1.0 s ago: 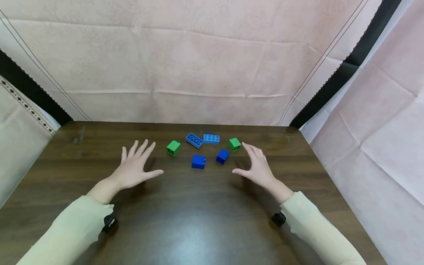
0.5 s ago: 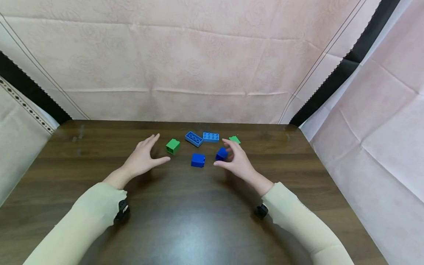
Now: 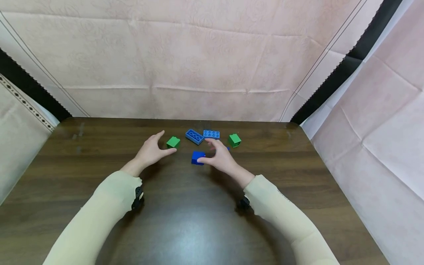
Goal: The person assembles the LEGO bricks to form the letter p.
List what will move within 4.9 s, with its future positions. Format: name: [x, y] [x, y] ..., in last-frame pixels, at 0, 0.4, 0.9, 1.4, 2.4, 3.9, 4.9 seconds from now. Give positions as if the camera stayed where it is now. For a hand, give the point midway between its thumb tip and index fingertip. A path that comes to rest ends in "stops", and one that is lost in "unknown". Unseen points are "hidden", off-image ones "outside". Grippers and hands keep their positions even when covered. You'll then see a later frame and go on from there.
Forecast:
green square LEGO brick: [173, 143] [173, 143] [174, 142] [171, 144] [171, 151] [189, 168] [194, 170]
dark blue square LEGO brick: [197, 158] [197, 158] [198, 157] [197, 158] [199, 158] [209, 161] [206, 156]
left hand: [168, 140] [171, 141] [172, 142] [168, 144] [167, 154] [187, 170] [192, 169]
right hand: [200, 149] [194, 155] [194, 157] [194, 158] [196, 159] [206, 162] [203, 156]

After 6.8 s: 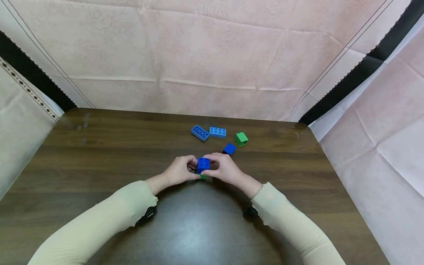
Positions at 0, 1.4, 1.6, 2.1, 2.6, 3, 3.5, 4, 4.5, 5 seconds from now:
right hand: [200, 167] [198, 166] [198, 167] [199, 166] [204, 135] [201, 129] [201, 133] [200, 138] stops

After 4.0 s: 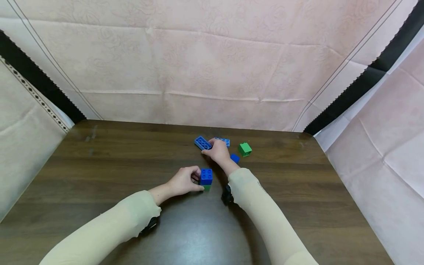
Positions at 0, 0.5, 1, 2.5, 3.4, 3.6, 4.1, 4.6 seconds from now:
light blue long LEGO brick: [203, 144] [201, 146] [203, 147] [214, 146] [223, 150] [223, 151] [223, 156] [216, 168]
right hand: [204, 147] [203, 148] [203, 145] [213, 144] [221, 148] [221, 149] [217, 154] [209, 167]

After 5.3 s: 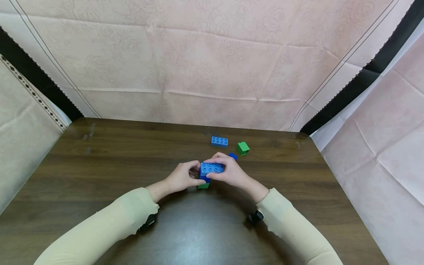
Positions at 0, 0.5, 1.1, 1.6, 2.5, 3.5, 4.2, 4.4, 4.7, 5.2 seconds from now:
right hand: [204, 169] [203, 170] [204, 171] [202, 171] [206, 170] [212, 172] [235, 154] [235, 154] [232, 158] [229, 159]

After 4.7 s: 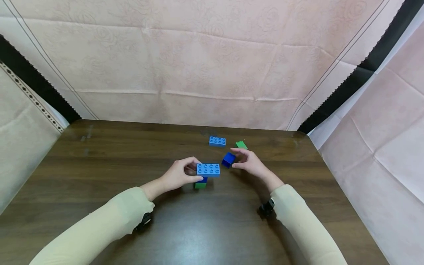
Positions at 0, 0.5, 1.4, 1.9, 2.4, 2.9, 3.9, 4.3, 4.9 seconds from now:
dark blue square LEGO brick: [229, 160] [228, 160] [228, 160] [227, 156] [229, 155] [229, 154] [220, 152] [214, 154] [205, 159]
right hand: [230, 157] [227, 159] [227, 161] [225, 157] [227, 154] [228, 153] [218, 153] [213, 155] [203, 161]

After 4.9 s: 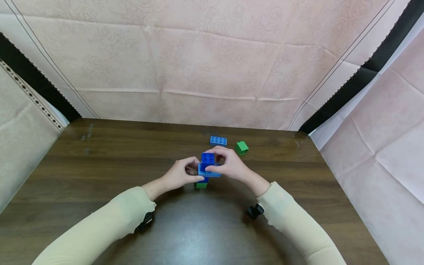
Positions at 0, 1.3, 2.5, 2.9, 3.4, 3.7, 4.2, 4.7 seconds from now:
right hand: [204, 161] [201, 163] [200, 164] [201, 164] [201, 164] [200, 164] [202, 164] [217, 151]

